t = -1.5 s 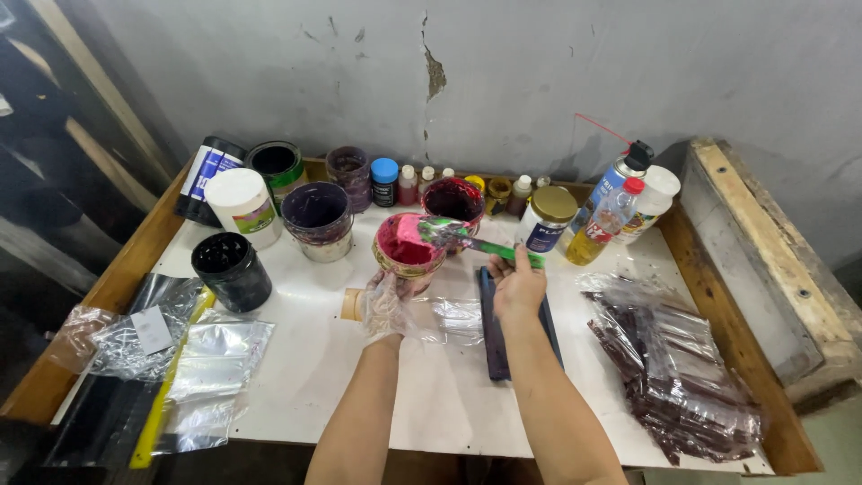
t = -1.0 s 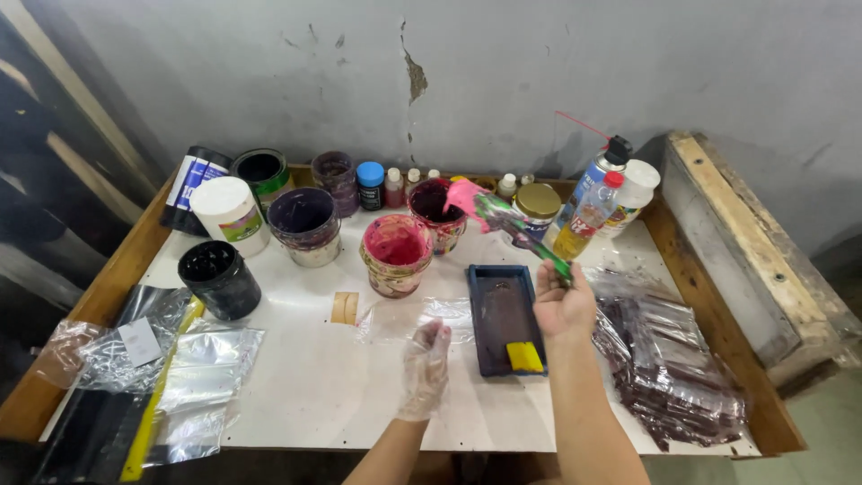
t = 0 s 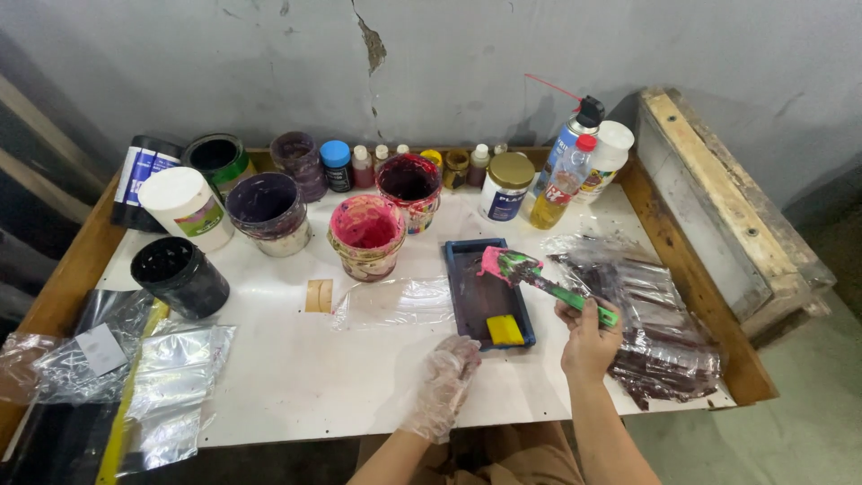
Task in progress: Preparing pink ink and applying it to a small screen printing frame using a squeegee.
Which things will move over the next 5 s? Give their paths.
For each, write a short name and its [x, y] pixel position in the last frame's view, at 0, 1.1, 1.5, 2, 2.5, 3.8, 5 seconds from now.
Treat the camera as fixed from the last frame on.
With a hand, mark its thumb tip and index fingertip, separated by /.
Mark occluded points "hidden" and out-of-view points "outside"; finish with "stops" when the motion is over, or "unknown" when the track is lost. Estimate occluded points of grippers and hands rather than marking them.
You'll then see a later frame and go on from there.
green-handled ink spatula: [545, 284] [521, 288] [521, 288] [551, 277] [549, 269] [554, 279] [399, 224]
left hand: [477, 362]/[480, 345] [484, 344]/[479, 332] [477, 349]/[487, 343] [468, 354]/[483, 341] [471, 353]/[485, 340] [469, 363]/[484, 340] [500, 333]/[480, 338]
right hand: [591, 301]/[594, 302] [544, 305]/[542, 297] [545, 307]/[545, 300] [603, 305]/[605, 309] [601, 315]/[591, 312] [602, 313]/[600, 311] [423, 241]/[426, 206]

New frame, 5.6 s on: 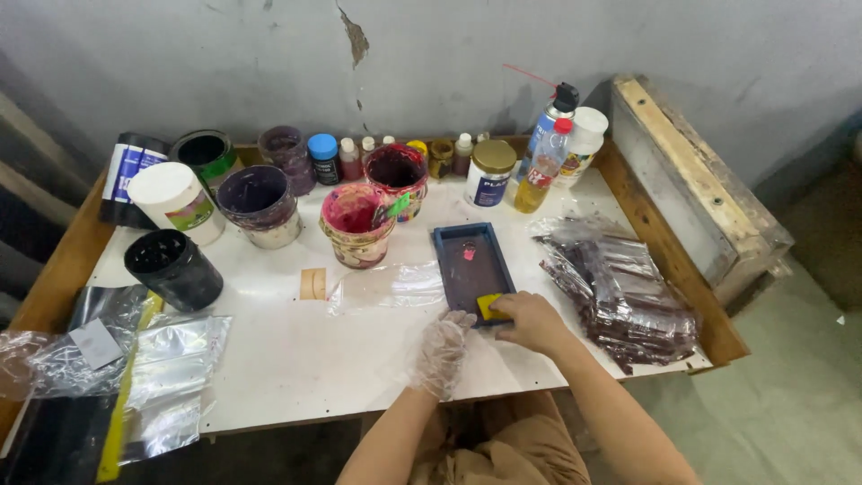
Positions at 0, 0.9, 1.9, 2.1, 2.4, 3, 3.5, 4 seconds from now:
small yellow squeegee: [492, 306] [477, 244] [471, 248] [469, 251] [468, 251] [466, 250] [471, 270] [477, 293]
left hand: [465, 328]/[478, 317] [471, 311]/[471, 300] [456, 298]/[441, 239] stops
right hand: [497, 334]/[491, 308] [488, 246]/[484, 238] [482, 248]/[477, 244] [480, 249]/[475, 249] [478, 251]/[474, 254] [476, 252]/[471, 255] [484, 267]/[476, 272] [490, 294]/[488, 300]

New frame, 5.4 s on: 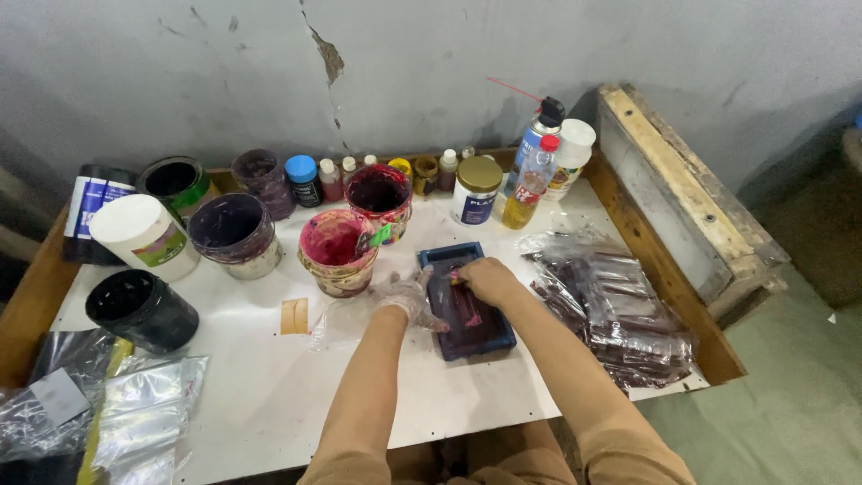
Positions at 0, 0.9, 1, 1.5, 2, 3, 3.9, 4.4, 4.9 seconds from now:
small yellow squeegee: [458, 276] [465, 312] [466, 314] [468, 324] [473, 277] [458, 281] [469, 326] [473, 332] [482, 341]
left hand: [448, 335]/[429, 266] [451, 335]/[430, 267] [450, 335]/[430, 267] [450, 337]/[430, 267] [450, 337]/[428, 268] [450, 333]/[428, 267] [449, 334]/[428, 267] [444, 329]/[426, 276] [429, 341]/[428, 325]
right hand: [467, 281]/[461, 280] [478, 310]/[476, 315] [479, 313]/[477, 319] [480, 325]/[477, 326] [478, 276]/[475, 267] [463, 285]/[459, 287] [476, 321]/[477, 326] [483, 342]/[479, 329] [498, 356]/[494, 336]

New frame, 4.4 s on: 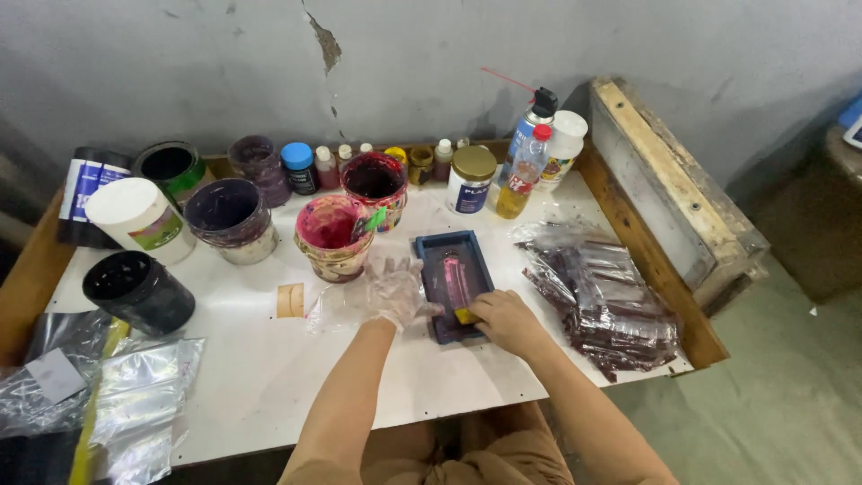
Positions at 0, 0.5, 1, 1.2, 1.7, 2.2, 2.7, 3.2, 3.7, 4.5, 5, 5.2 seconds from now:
small yellow squeegee: [466, 314] [474, 323] [466, 326] [466, 326] [466, 326] [466, 326] [491, 307] [478, 310] [465, 313] [458, 312] stops
small blue screen printing frame: [458, 286] [458, 286] [458, 286] [454, 289] [454, 289] [456, 288] [475, 271] [492, 266] [445, 280] [419, 294] [421, 288] [419, 287]
left hand: [438, 312]/[421, 260] [423, 324]/[422, 309] [419, 338]/[418, 319] [417, 335]/[416, 318] [424, 317]/[418, 297] [425, 312]/[421, 294] [424, 313]/[422, 298] [424, 319]/[422, 302] [409, 327]/[413, 301] [401, 317]/[394, 311] [411, 304]/[403, 301] [410, 305]/[402, 301]
right hand: [476, 325]/[472, 313] [490, 339]/[486, 319] [451, 348]/[497, 295] [438, 346]/[479, 285] [431, 344]/[471, 283] [437, 339]/[472, 282] [465, 313]/[501, 275] [494, 292]/[518, 269] [431, 334]/[470, 280] [396, 352]/[435, 306] [392, 341]/[430, 301] [389, 341]/[425, 301]

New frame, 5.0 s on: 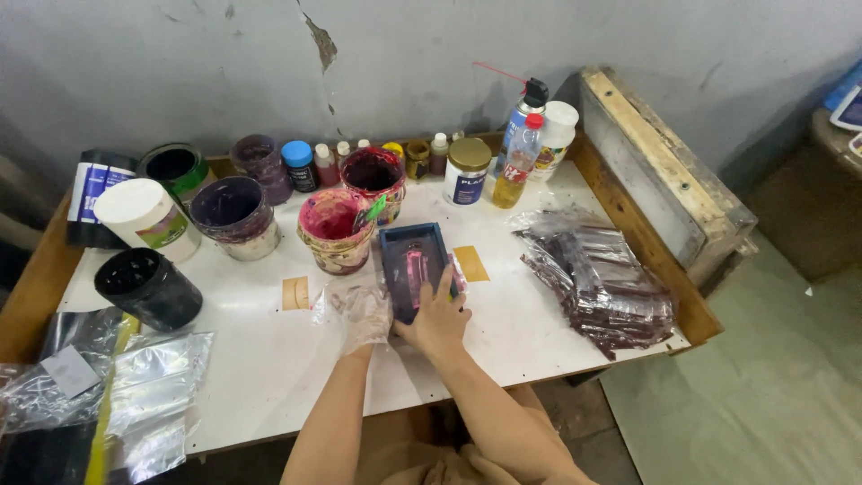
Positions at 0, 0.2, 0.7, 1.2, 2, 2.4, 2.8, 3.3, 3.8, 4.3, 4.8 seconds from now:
small yellow squeegee: [450, 295] [448, 295] [442, 300] [436, 305] [446, 308] [447, 312] [444, 308] [441, 279] [436, 303] [434, 301] [428, 263]
left hand: [409, 290]/[401, 288] [408, 292]/[400, 288] [376, 327]/[370, 320] [399, 294]/[393, 287] [419, 330]/[391, 283] [412, 318]/[391, 267] [402, 289]/[388, 256] [407, 314]/[400, 263] [403, 297]/[402, 261] [402, 305]/[401, 263] [402, 298]/[399, 263]
right hand: [391, 326]/[427, 287] [389, 326]/[422, 287] [395, 322]/[427, 283] [407, 325]/[446, 271] [457, 330]/[452, 306] [457, 334]/[450, 313] [454, 317]/[447, 303] [451, 280]/[446, 271] [446, 299]/[443, 293] [444, 299]/[437, 291] [440, 266]/[437, 259]

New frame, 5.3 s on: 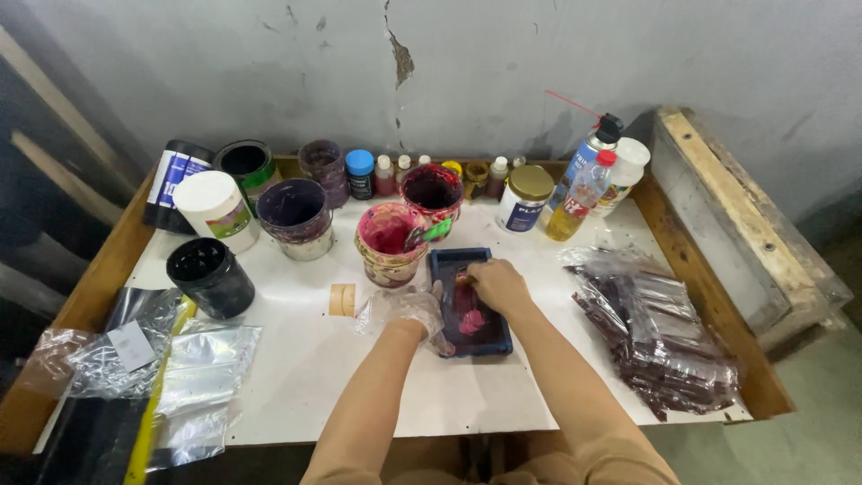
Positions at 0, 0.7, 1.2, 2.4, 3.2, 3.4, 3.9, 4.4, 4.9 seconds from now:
small yellow squeegee: [466, 278] [466, 277] [465, 284] [465, 269] [470, 314] [469, 316] [467, 267] [465, 289] [472, 315]
left hand: [452, 302]/[450, 276] [448, 315]/[453, 278] [452, 317]/[456, 276] [452, 302]/[458, 271] [446, 324]/[450, 277] [448, 322]/[449, 275] [457, 338]/[443, 273] [448, 318]/[449, 275] [448, 338]/[444, 274]
right hand: [477, 281]/[471, 277] [481, 276]/[478, 275] [475, 288]/[472, 293] [474, 268]/[471, 266] [482, 311]/[479, 320] [481, 314]/[479, 319] [474, 271]/[471, 271] [471, 292]/[467, 292] [480, 314]/[476, 318]

